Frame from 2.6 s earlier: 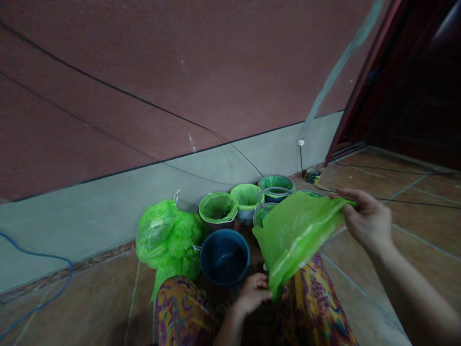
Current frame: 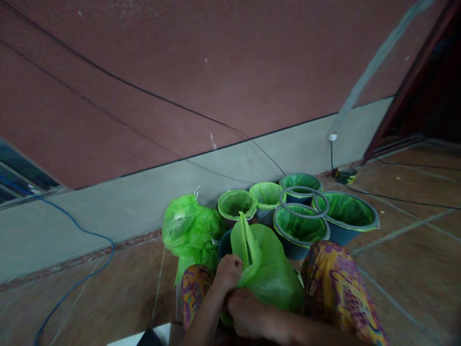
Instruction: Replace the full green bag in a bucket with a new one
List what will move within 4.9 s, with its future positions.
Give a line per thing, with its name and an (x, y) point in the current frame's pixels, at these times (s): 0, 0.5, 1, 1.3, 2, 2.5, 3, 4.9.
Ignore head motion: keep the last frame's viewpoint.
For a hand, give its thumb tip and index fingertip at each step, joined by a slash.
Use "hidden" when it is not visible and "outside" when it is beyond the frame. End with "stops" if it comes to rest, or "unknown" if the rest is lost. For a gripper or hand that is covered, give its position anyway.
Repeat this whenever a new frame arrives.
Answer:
thin green plastic bin bag: (267, 267) (266, 269) (238, 279) (218, 292) (208, 313) (211, 293) (212, 257) (221, 291)
left hand: (239, 264)/(244, 269) (251, 276)/(240, 268) (210, 264)/(211, 265) (181, 285)/(182, 293) (149, 323)/(161, 323) (152, 306)/(151, 308) (155, 269)/(146, 245) (176, 293)/(189, 292)

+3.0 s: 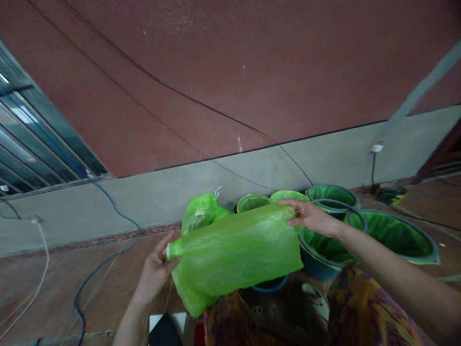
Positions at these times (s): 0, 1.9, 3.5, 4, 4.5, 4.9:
thin green plastic bin bag: (236, 256) (237, 292) (263, 257) (263, 258) stops
left hand: (185, 256)/(176, 233) (196, 283)/(207, 286) (258, 253)/(262, 249) (260, 256)/(257, 245) (252, 250)/(256, 250) (239, 242)/(242, 244)
right hand: (286, 224)/(275, 205) (276, 258)/(270, 274) (273, 250)/(269, 248) (274, 248)/(267, 245) unknown

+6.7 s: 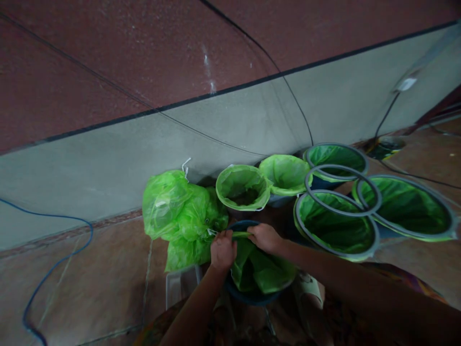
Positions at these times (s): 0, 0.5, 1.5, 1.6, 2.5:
left hand: (233, 241)/(232, 235) (216, 243)/(218, 244) (217, 234)/(221, 233) (220, 231)/(223, 230) (216, 241)/(219, 238)
right hand: (249, 237)/(251, 239) (282, 241)/(288, 246) (279, 245)/(282, 246) (272, 247)/(268, 239) (273, 235)/(267, 229)

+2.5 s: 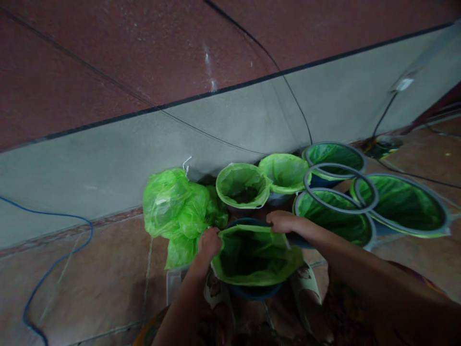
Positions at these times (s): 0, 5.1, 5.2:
left hand: (216, 238)/(219, 236) (273, 271)/(268, 258) (277, 283)/(273, 267)
right hand: (273, 232)/(267, 227) (294, 258)/(287, 254) (292, 258)/(287, 254)

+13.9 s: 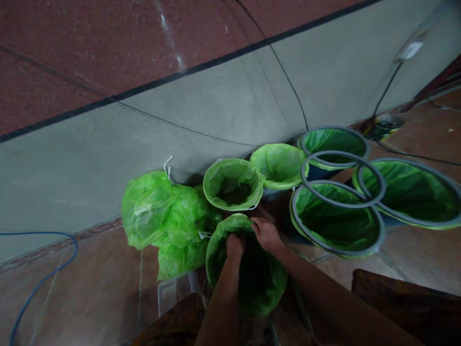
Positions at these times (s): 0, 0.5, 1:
right hand: (254, 225)/(250, 221) (239, 220)/(237, 221) (246, 227)/(243, 224)

